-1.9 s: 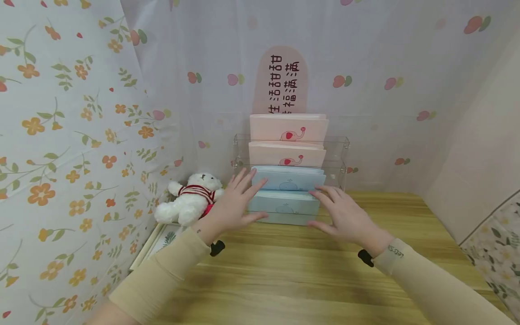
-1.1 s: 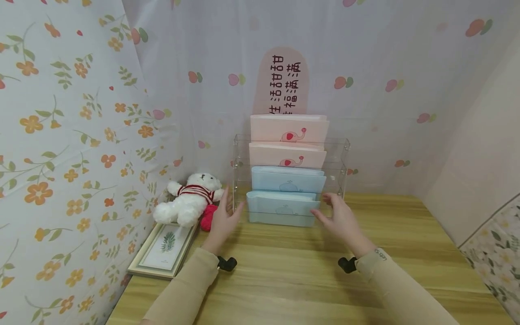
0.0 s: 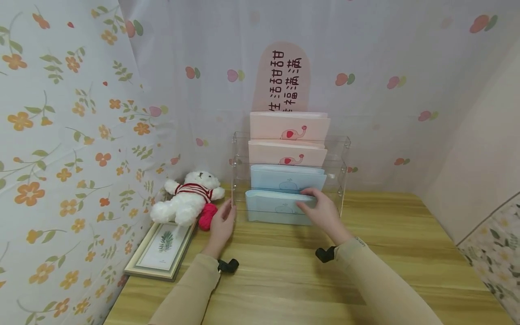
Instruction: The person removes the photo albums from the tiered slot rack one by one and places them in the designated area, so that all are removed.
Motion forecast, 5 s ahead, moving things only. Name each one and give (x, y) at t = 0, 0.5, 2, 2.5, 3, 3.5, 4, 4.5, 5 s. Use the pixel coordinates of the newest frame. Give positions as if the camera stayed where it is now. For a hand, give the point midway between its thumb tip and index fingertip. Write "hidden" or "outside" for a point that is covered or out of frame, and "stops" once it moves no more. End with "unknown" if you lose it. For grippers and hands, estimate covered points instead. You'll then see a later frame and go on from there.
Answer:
blue whale photo album: (281, 207) (279, 207) (283, 251) (283, 255) stops
right hand: (302, 198) (299, 201) (303, 229) (303, 235) (300, 237) (300, 236) (313, 194) (322, 173) (314, 171)

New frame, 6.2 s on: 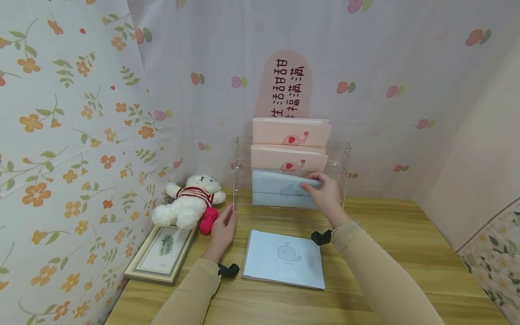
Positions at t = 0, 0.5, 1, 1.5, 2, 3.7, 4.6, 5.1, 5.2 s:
blue whale photo album: (286, 189) (286, 186) (285, 184) (283, 223) (283, 279) (279, 305) stops
right hand: (307, 182) (308, 180) (312, 179) (310, 216) (305, 262) (300, 249) (322, 155) (308, 152) (308, 152)

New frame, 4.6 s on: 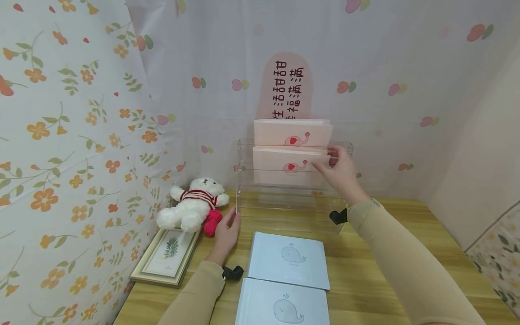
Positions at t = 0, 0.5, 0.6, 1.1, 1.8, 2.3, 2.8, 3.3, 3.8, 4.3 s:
pink elephant photo album: (290, 166) (288, 165) (288, 165) (287, 166) (286, 158) (311, 193) (345, 248) (376, 246) (405, 244) (397, 231)
right hand: (323, 155) (310, 152) (309, 152) (309, 156) (313, 153) (344, 188) (374, 233) (405, 236) (433, 235) (431, 226)

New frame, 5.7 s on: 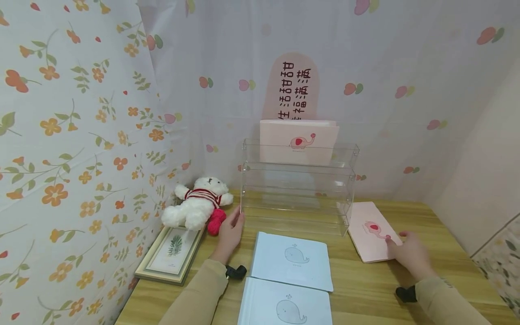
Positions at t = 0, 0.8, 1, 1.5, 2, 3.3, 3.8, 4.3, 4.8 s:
pink elephant photo album: (298, 142) (298, 142) (298, 142) (298, 142) (298, 142) (295, 142) (294, 133) (304, 126) (317, 174)
right hand: (400, 240) (390, 226) (382, 211) (354, 173) (341, 137) (318, 129) (320, 125) (335, 118) (350, 163)

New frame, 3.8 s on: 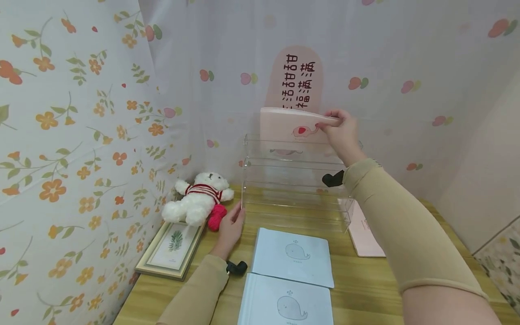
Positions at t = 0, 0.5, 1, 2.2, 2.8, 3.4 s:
pink elephant photo album: (297, 129) (308, 122) (321, 171) (373, 259) (386, 278) (387, 289)
right hand: (323, 120) (340, 114) (354, 159) (403, 245) (412, 262) (407, 270)

